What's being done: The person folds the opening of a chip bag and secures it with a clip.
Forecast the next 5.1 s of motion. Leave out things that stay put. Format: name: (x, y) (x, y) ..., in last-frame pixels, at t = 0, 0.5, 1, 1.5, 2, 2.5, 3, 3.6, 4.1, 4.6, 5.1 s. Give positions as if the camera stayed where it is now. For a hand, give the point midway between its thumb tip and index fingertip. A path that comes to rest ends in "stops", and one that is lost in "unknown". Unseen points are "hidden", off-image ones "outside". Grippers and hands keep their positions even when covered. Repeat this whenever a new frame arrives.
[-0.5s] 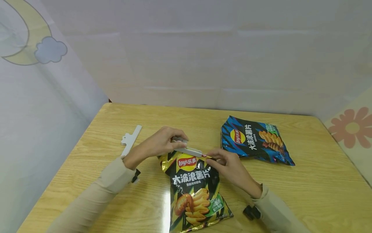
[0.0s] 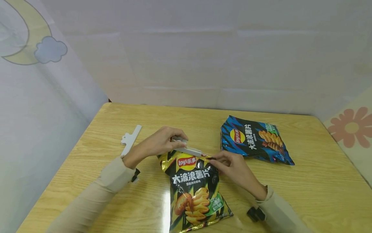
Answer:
white plastic bag clip: (181, 147) (182, 147) (184, 148) (188, 149) (191, 151) (192, 151) (192, 151) (192, 152) (192, 150) (194, 149) (197, 148)
left hand: (190, 145) (190, 145) (192, 146) (197, 148) (201, 150) (201, 149) (202, 149) (202, 148) (192, 145) (184, 147) (178, 149)

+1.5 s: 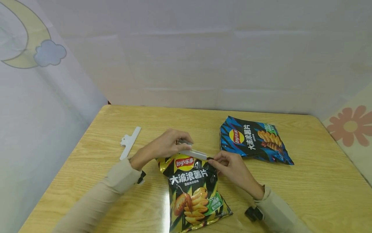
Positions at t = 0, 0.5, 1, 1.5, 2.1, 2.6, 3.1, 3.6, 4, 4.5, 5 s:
white plastic bag clip: (187, 150) (190, 152) (191, 151) (191, 152) (192, 152) (192, 151) (194, 150) (196, 148) (196, 148) (197, 148) (197, 145)
yellow and black chip bag: (192, 190) (192, 190) (192, 189) (192, 189) (192, 189) (192, 188) (195, 186) (197, 184) (197, 184) (197, 184) (196, 179)
left hand: (196, 148) (200, 150) (201, 150) (201, 149) (201, 148) (191, 145) (183, 147) (177, 150) (176, 151) (173, 152) (174, 147)
right hand: (214, 163) (216, 163) (217, 161) (216, 159) (211, 159) (212, 160) (216, 159) (219, 158) (220, 158) (220, 158) (220, 155)

